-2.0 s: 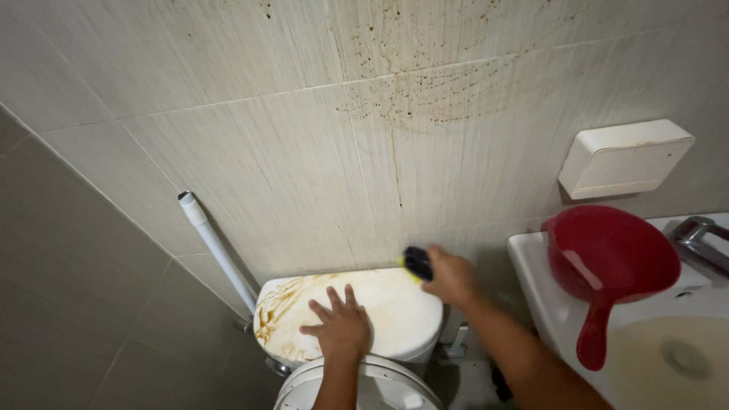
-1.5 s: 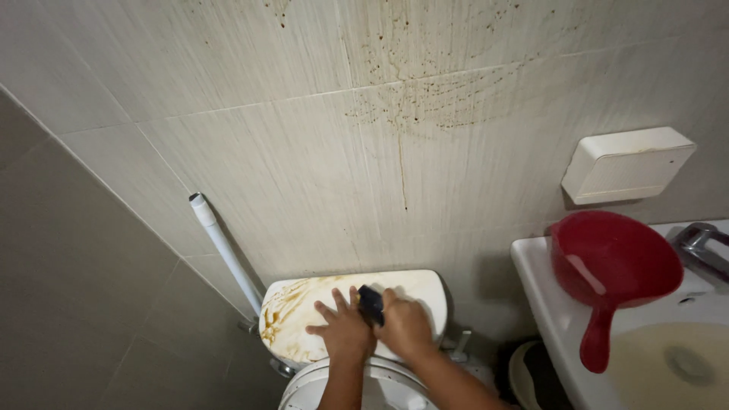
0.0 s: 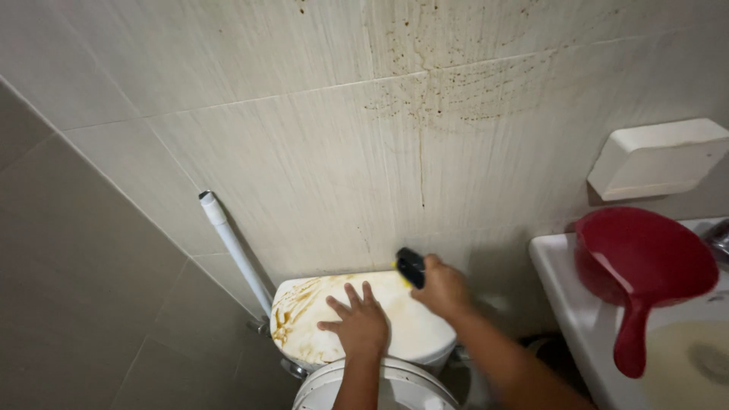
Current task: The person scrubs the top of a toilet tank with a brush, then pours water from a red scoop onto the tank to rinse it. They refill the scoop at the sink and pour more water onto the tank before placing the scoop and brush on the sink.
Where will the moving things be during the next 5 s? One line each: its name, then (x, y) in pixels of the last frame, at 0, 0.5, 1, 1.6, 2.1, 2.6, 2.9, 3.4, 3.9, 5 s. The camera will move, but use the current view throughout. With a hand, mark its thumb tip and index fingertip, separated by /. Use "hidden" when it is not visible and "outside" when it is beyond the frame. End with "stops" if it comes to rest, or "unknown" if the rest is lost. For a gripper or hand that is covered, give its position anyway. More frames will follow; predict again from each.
black-handled scrub brush with yellow bristles: (410, 269) (389, 310) (421, 308) (418, 301) (397, 310) (414, 287) (349, 292) (397, 277) (298, 293) (345, 285)
left hand: (375, 304)/(362, 282) (385, 326)/(363, 285) (345, 335)/(330, 318) (327, 332)/(311, 309) (330, 327)/(310, 308) (318, 313)/(299, 297) (303, 314)/(296, 295) (300, 313)/(292, 289) (308, 314)/(294, 292) (298, 314)/(293, 294)
right hand: (416, 293)/(429, 268) (391, 335)/(409, 309) (418, 335)/(440, 313) (416, 323)/(439, 302) (402, 331)/(387, 284) (412, 304)/(416, 259) (352, 307)/(350, 267) (391, 296)/(401, 251) (293, 309)/(293, 271) (325, 293)/(347, 288)

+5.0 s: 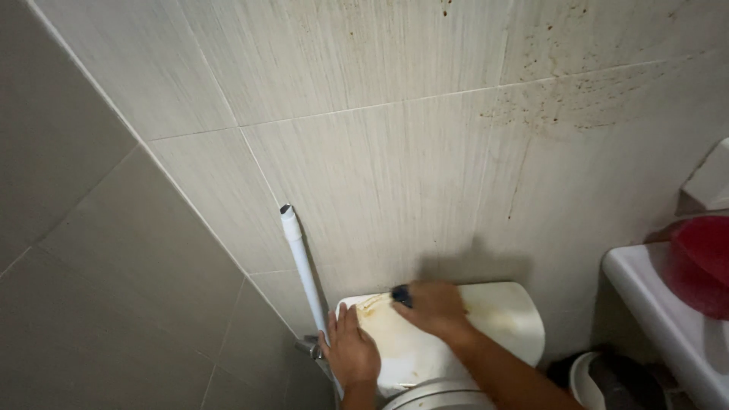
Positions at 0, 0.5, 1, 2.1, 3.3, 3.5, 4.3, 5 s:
black-handled scrub brush with yellow bristles: (412, 297) (413, 291) (381, 294) (369, 313) (452, 313) (456, 317) (455, 316) (474, 309)
left hand: (358, 329)/(350, 307) (355, 327)/(348, 306) (356, 327)/(348, 306) (353, 322)/(340, 307) (374, 354)/(356, 333) (384, 367)/(362, 342) outside/(354, 352) (379, 390)/(354, 348)
right hand: (393, 306)/(413, 300) (416, 302)/(424, 298) (381, 304)/(386, 301) (358, 324)/(374, 318) (436, 323)/(461, 324) (440, 327)/(465, 328) (439, 322)/(462, 327) (457, 312)/(480, 321)

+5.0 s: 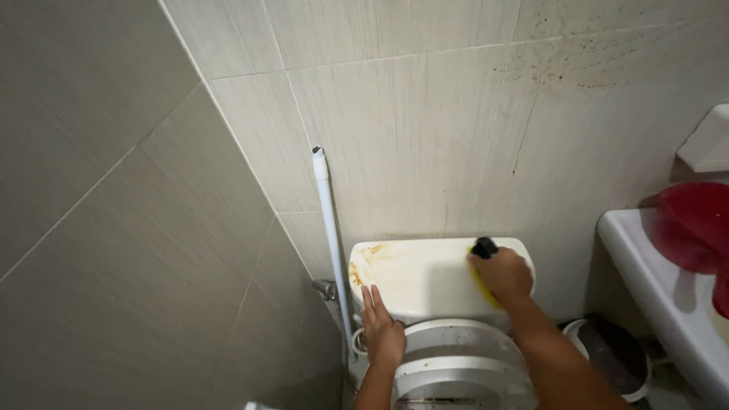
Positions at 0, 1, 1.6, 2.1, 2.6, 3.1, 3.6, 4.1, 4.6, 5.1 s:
black-handled scrub brush with yellow bristles: (483, 256) (412, 236) (385, 241) (352, 270) (364, 262) (358, 249) (354, 262) (352, 266) (344, 269) (343, 296)
left hand: (391, 323)/(371, 286) (386, 313)/(348, 278) (365, 278)/(339, 274) (361, 279)/(340, 273) (352, 281)/(337, 271) (353, 282)/(338, 271) (355, 278)/(339, 269) (355, 279)/(341, 269) (348, 277)/(345, 276) (331, 308)/(340, 302)
right hand: (467, 257)/(488, 268) (416, 258)/(419, 224) (390, 257)/(369, 222) (357, 283)/(333, 255) (368, 279)/(353, 243) (369, 264)/(351, 230) (365, 272)/(343, 237) (362, 275)/(341, 239) (356, 283)/(330, 251) (350, 307)/(326, 275)

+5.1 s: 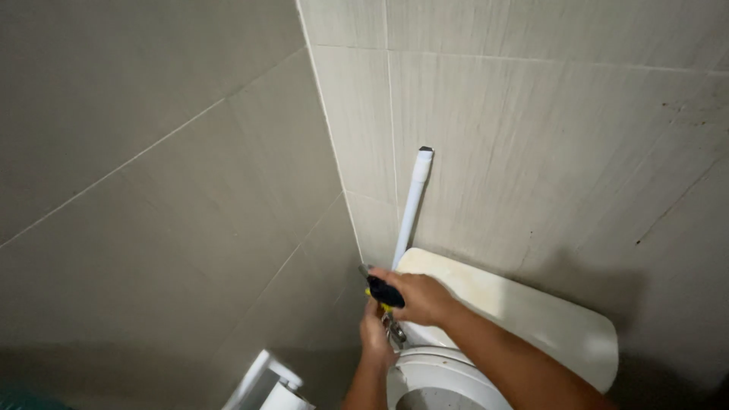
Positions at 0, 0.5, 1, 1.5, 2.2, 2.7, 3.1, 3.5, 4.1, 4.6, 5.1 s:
black-handled scrub brush with yellow bristles: (384, 293) (410, 326) (380, 281) (403, 250) (415, 241) (494, 276) (448, 268) (409, 266) (439, 246) (467, 263) (471, 287)
left hand: (371, 297)/(383, 294) (358, 303)/(378, 293) (359, 298)/(382, 297) (394, 290)/(385, 283) (404, 281)/(387, 269) (410, 286)/(392, 269) (411, 285)/(394, 266) (414, 290)/(393, 268) (414, 286)/(400, 263) (414, 282)/(401, 260) (420, 292)/(412, 269)
right hand: (387, 306)/(376, 265) (420, 342)/(395, 297) (383, 311)/(372, 265) (406, 270)/(397, 227) (420, 264)/(418, 217) (490, 301)/(501, 250) (443, 293)/(451, 244) (417, 293)/(412, 240) (443, 269)/(443, 220) (467, 288)/(474, 236) (473, 313)/(483, 259)

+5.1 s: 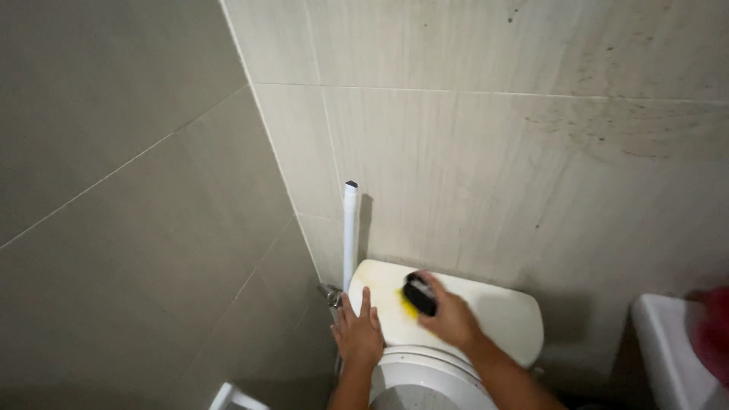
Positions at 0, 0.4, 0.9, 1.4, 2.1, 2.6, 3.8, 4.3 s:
black-handled scrub brush with yellow bristles: (417, 296) (435, 311) (465, 356) outside outside outside outside outside
red plastic water scoop: (713, 336) (713, 336) (713, 336) (713, 336) (713, 336) (713, 336) (681, 335) (648, 342)
left hand: (373, 308)/(365, 288) (405, 336)/(401, 313) (402, 348)/(402, 330) (427, 366)/(414, 349) outside/(688, 378) outside outside/(701, 359) outside/(658, 369)
right hand: (421, 320)/(423, 269) (438, 332)/(447, 281) (461, 365)/(484, 315) (528, 395)/(520, 384) outside outside outside outside

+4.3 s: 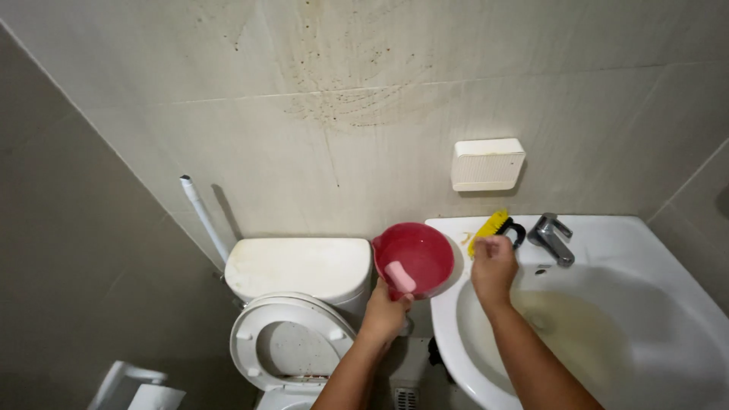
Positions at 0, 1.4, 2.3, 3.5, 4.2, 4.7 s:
red plastic water scoop: (413, 260) (325, 279) (366, 264) (379, 251) (391, 265) (389, 257)
left hand: (409, 297)/(396, 273) (308, 321)/(312, 301) (348, 293)/(342, 274) (353, 283)/(353, 271) (353, 271)/(344, 248) (355, 264)/(354, 245)
right hand: (479, 240)/(484, 241) (305, 324)/(303, 315) (352, 298)/(350, 291) (398, 245)/(393, 248) (401, 243)/(417, 253) (392, 241)/(423, 250)

